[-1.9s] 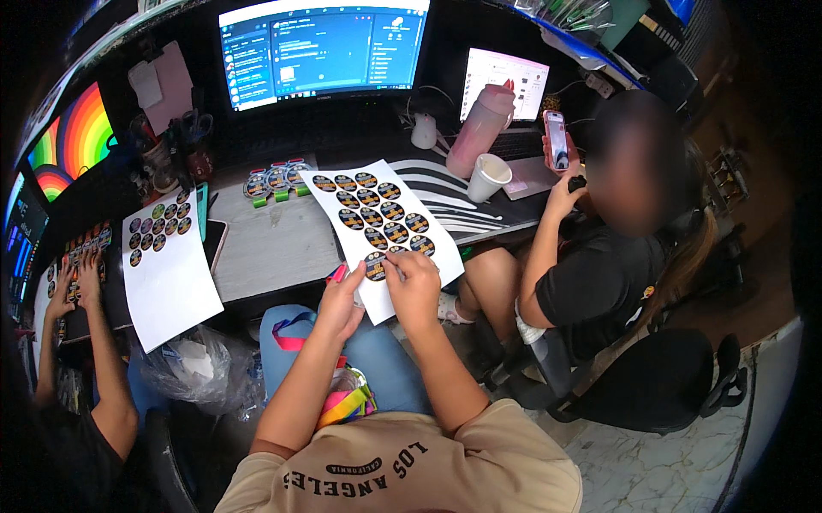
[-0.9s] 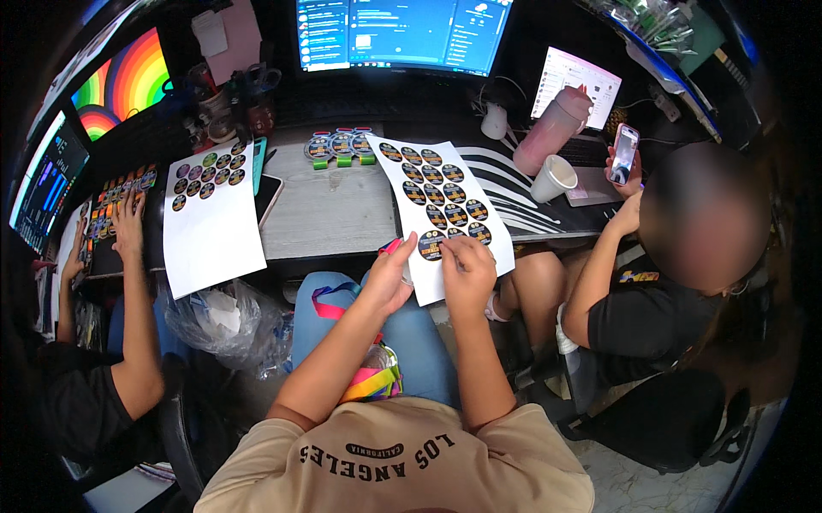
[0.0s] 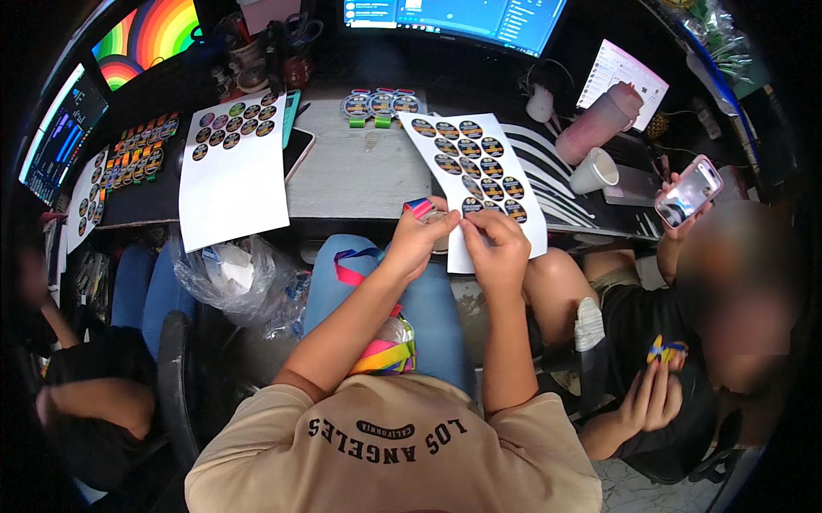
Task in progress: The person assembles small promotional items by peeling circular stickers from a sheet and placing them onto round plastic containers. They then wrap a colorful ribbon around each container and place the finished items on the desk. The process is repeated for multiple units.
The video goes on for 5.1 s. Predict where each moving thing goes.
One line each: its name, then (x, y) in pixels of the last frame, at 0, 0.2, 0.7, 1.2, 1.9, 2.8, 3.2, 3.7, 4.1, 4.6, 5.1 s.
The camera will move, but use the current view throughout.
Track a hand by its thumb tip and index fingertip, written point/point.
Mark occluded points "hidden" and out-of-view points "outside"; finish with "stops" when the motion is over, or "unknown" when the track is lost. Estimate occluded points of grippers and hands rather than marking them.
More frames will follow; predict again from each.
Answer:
silver medal with colorful ribbon: (428, 215) (428, 214) (426, 207) (431, 202) (424, 194) (414, 204) (415, 205) (410, 195) (410, 194) (409, 193) (408, 188)
left hand: (456, 215)/(452, 212) (453, 213)/(449, 209) (454, 211)/(448, 208) (454, 203)/(448, 199) (451, 195)/(446, 194) (440, 200)/(443, 189) (443, 203)/(440, 186) (441, 195)/(437, 174) (441, 193)/(436, 169) (438, 191)/(434, 171) (438, 187)/(438, 172)
right hand: (467, 223)/(471, 218) (465, 220)/(468, 216) (459, 216)/(464, 213) (461, 205)/(466, 204) (460, 201)/(463, 201) (467, 200)/(467, 191) (465, 202)/(461, 192) (462, 200)/(460, 187) (456, 197)/(457, 190) (461, 202)/(456, 192) (468, 196)/(470, 188)

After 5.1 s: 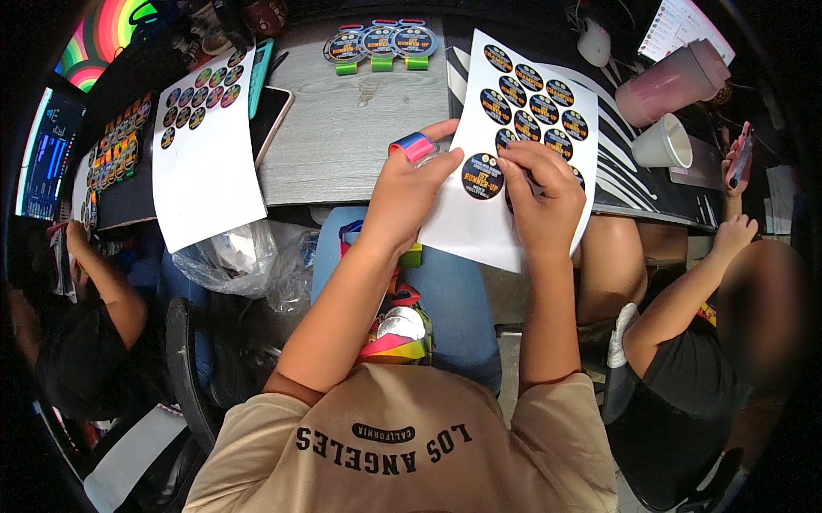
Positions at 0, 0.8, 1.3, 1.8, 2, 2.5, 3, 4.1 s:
silver medal with colorful ribbon: (420, 154) (427, 163) (427, 160) (436, 167) stops
left hand: (463, 154)/(462, 129) (478, 174)/(476, 145) (476, 165)/(476, 149) (489, 179)/(492, 163) (493, 178)/(495, 162) (498, 183)/(502, 171) stops
right hand: (504, 165)/(508, 155) (498, 192)/(512, 183) (501, 195)/(515, 183) (509, 202)/(525, 199) (511, 195)/(526, 194) (518, 191)/(527, 192) (516, 189)/(525, 188) (514, 189)/(523, 180)

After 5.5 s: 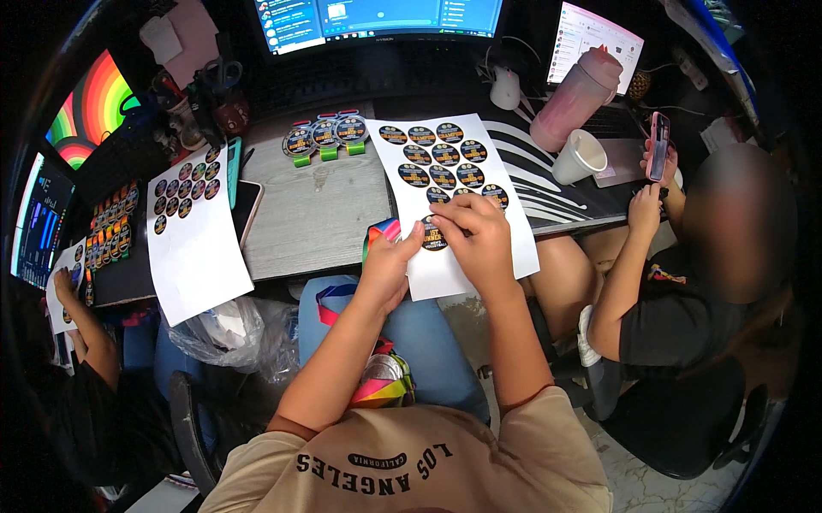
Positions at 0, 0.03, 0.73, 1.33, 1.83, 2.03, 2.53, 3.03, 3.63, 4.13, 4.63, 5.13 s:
white sheet of round black stickers: (452, 195) (451, 195) (457, 188) (456, 192) (457, 199) (456, 200) (460, 201) (455, 204) (453, 200) (444, 199) (432, 200) (441, 201)
silver medal with colorful ribbon: (387, 235) (386, 234) (384, 232) (378, 236) (381, 238) (381, 237) (374, 235) (372, 241) (368, 238) stops
left hand: (421, 222)/(431, 221) (420, 222)/(431, 222) (407, 210)/(425, 210) (415, 232)/(407, 204) (421, 236)/(406, 217) (420, 237)/(407, 216) (406, 231)/(414, 220) (397, 228)/(409, 220) stops
right hand: (438, 221)/(438, 209) (437, 219)/(437, 207) (442, 214)/(440, 207) (433, 241)/(436, 223) (438, 241)/(439, 230) (440, 241)/(441, 231) (434, 220)/(430, 207) (424, 230)/(424, 214) (422, 228)/(426, 218) (424, 230)/(423, 220) (425, 231)/(421, 219) (417, 232)/(414, 220)

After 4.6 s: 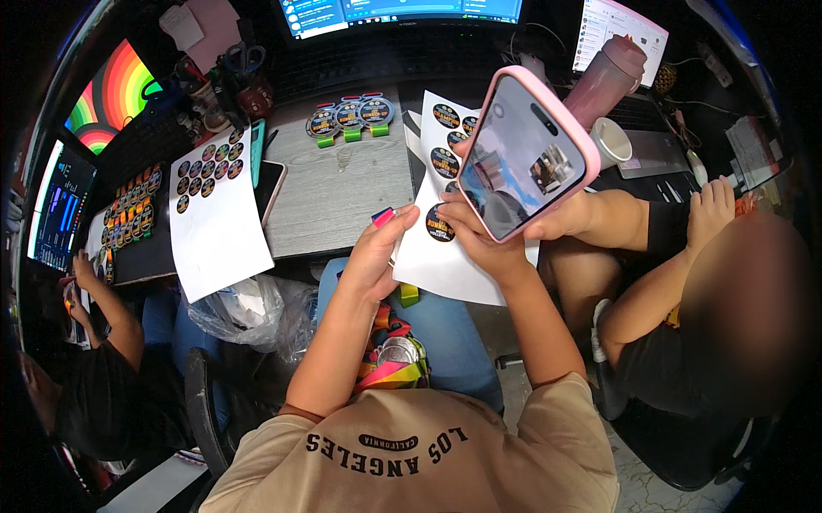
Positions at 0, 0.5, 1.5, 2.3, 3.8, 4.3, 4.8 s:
white sheet of round black stickers: (455, 187) (463, 189) (470, 192) (473, 195) (472, 202) (479, 200) (477, 195)
silver medal with colorful ribbon: (385, 221) (385, 221) (387, 221) (388, 218) (389, 229) (408, 244) (414, 244)
left hand: (412, 209)/(428, 206) (413, 212)/(426, 210) (418, 210)/(433, 213) (414, 208)/(430, 210) (413, 215)/(427, 212) (447, 250)/(447, 228) (452, 249)/(456, 232)
right hand: (446, 219)/(443, 206) (438, 219)/(435, 206) (444, 216)/(439, 209) (447, 216)/(438, 209) (461, 233)/(471, 223) (464, 245)/(474, 233) (471, 237)/(478, 229)

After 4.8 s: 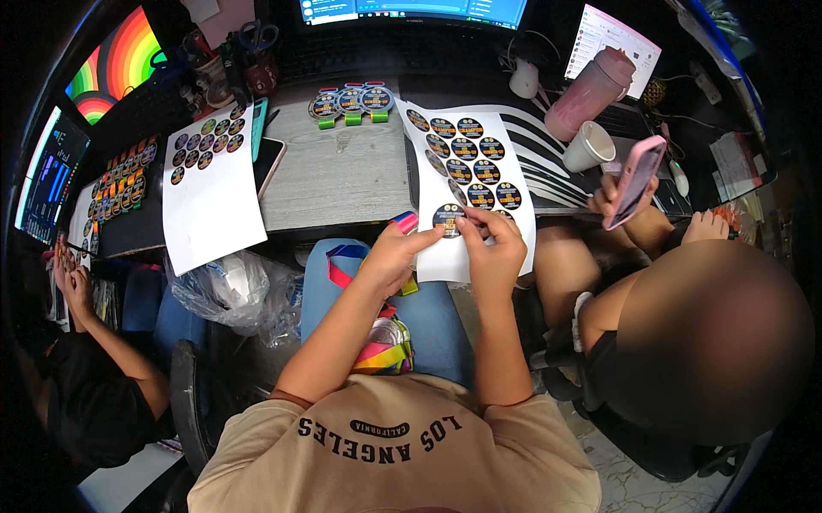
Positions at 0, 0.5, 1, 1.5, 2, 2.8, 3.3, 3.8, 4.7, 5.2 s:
white sheet of round black stickers: (469, 183) (476, 184) (471, 223) (429, 220) (423, 243) (407, 261) (402, 264) (404, 268) (389, 290) (384, 311)
silver medal with colorful ribbon: (406, 226) (422, 251) (485, 303) (473, 317) (473, 327) hidden hidden hidden hidden hidden
left hand: (442, 232)/(447, 217) (441, 213)/(458, 214) (500, 269)/(509, 232) (463, 298)/(463, 236) (460, 310)/(473, 253) (461, 315)/(474, 262) (462, 318)/(472, 269) (466, 323)/(473, 273) unknown
right hand: (461, 222)/(468, 214) (453, 243)/(472, 236) (533, 272)/(557, 254) (506, 284)/(524, 270) (501, 297)/(518, 291) (486, 294)/(511, 286) (494, 294)/(514, 287) (496, 305)/(508, 292) (490, 300)/(511, 290) (502, 304)/(517, 299)

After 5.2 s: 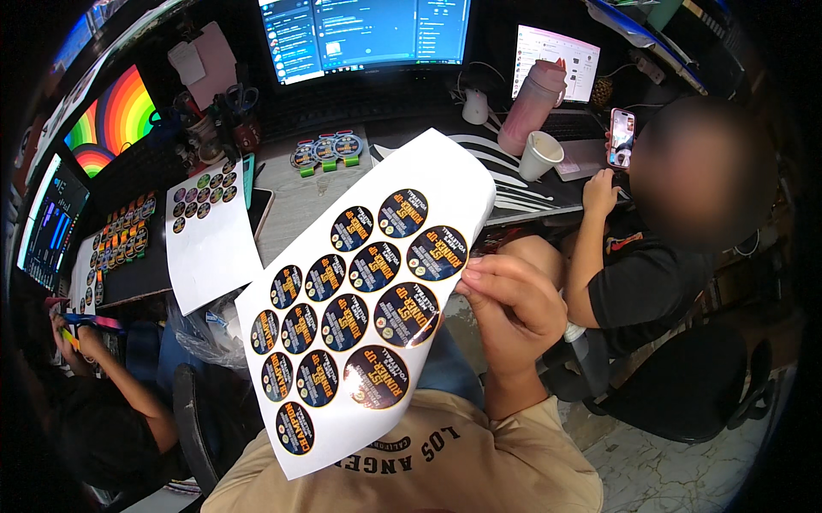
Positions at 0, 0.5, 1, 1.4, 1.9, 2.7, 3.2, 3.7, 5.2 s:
white sheet of round black stickers: (362, 298) (365, 291) (367, 287) (367, 286) (366, 284) (366, 241) (340, 253) (339, 259) (343, 263)
right hand: (461, 282)/(468, 271) (461, 294)/(462, 281) (449, 294)/(455, 284) (452, 292)/(453, 282) (453, 293)/(448, 280) (412, 282)/(429, 265) (407, 293)/(417, 273) (402, 295)/(414, 280) (405, 312)/(407, 293)

